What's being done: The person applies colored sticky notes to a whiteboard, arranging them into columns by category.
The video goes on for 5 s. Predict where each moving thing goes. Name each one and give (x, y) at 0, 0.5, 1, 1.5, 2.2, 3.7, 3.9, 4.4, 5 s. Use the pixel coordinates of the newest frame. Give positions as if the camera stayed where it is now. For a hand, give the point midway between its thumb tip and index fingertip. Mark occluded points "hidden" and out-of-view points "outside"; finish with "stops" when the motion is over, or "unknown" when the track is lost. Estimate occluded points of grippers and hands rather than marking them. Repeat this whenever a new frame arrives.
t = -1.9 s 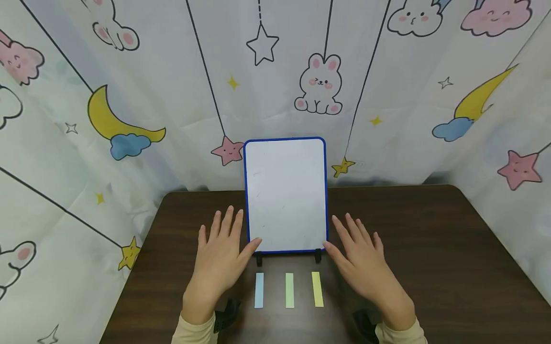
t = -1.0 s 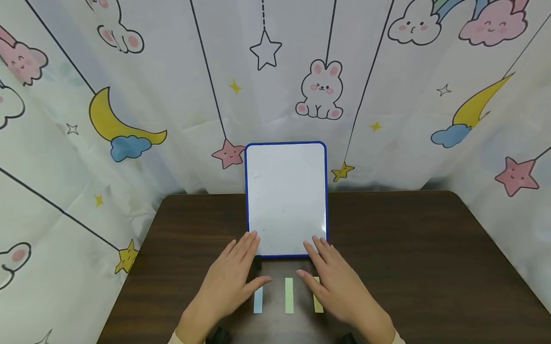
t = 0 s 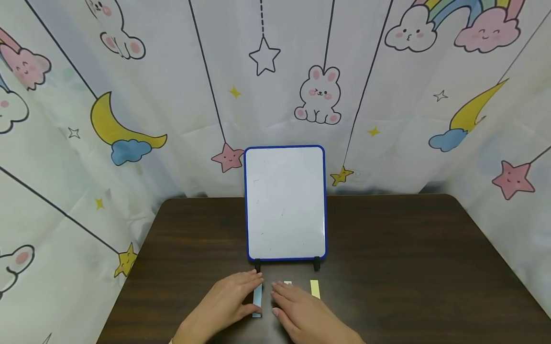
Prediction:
right hand: (272, 305) (265, 318) (261, 323) (262, 322) (258, 317) stops

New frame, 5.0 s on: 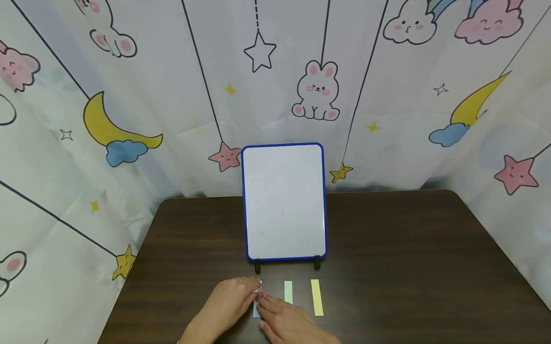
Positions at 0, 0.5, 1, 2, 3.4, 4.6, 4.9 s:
light blue sticky note strip: (257, 290) (257, 292) (254, 288) (253, 273) (252, 211) (259, 197) (260, 198)
left hand: (261, 291) (259, 296) (258, 286) (256, 272) (254, 207) (261, 191) (263, 192)

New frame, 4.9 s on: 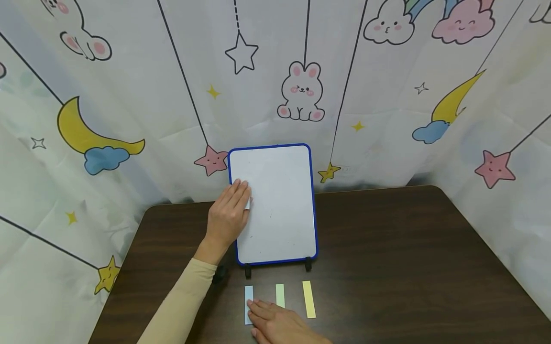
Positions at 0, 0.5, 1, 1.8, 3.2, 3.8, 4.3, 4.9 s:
left hand: (250, 195) (252, 196) (252, 196) (251, 197) (253, 201) (253, 210) stops
right hand: (252, 335) (251, 330) (249, 324) (300, 249) stops

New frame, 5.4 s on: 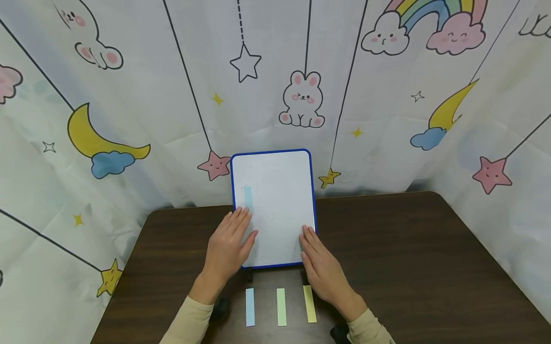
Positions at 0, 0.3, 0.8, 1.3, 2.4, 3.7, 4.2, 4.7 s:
left hand: (256, 225) (254, 233) (251, 251) (251, 286) (253, 309) (254, 317) (251, 305) (251, 304)
right hand: (302, 246) (302, 246) (293, 253) (278, 272) (254, 319) (252, 318) (252, 317) (256, 322)

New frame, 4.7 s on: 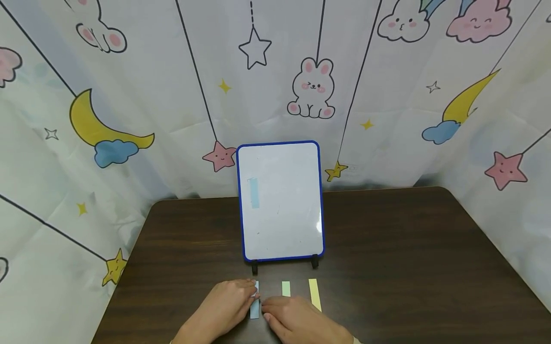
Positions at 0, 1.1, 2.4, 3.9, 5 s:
light blue sticky note strip: (256, 293) (255, 294) (255, 293) (256, 292) (252, 279)
left hand: (257, 298) (256, 302) (253, 298) (253, 298) (255, 282)

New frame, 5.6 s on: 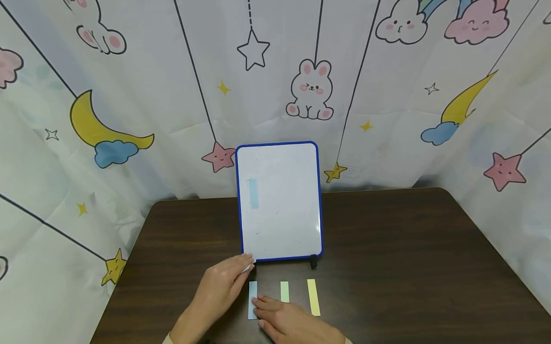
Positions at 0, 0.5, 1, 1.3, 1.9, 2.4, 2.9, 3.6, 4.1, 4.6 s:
light blue sticky note strip: (248, 268) (250, 250) (250, 243) (250, 240) (254, 232) (255, 232) (256, 234) stops
left hand: (253, 265) (252, 250) (250, 242) (251, 238) (255, 231) (257, 232) (258, 234) stops
right hand: (255, 320) (255, 320) (255, 321) (255, 320) (256, 320) (256, 322) (256, 320) (255, 318) (259, 307) (289, 265)

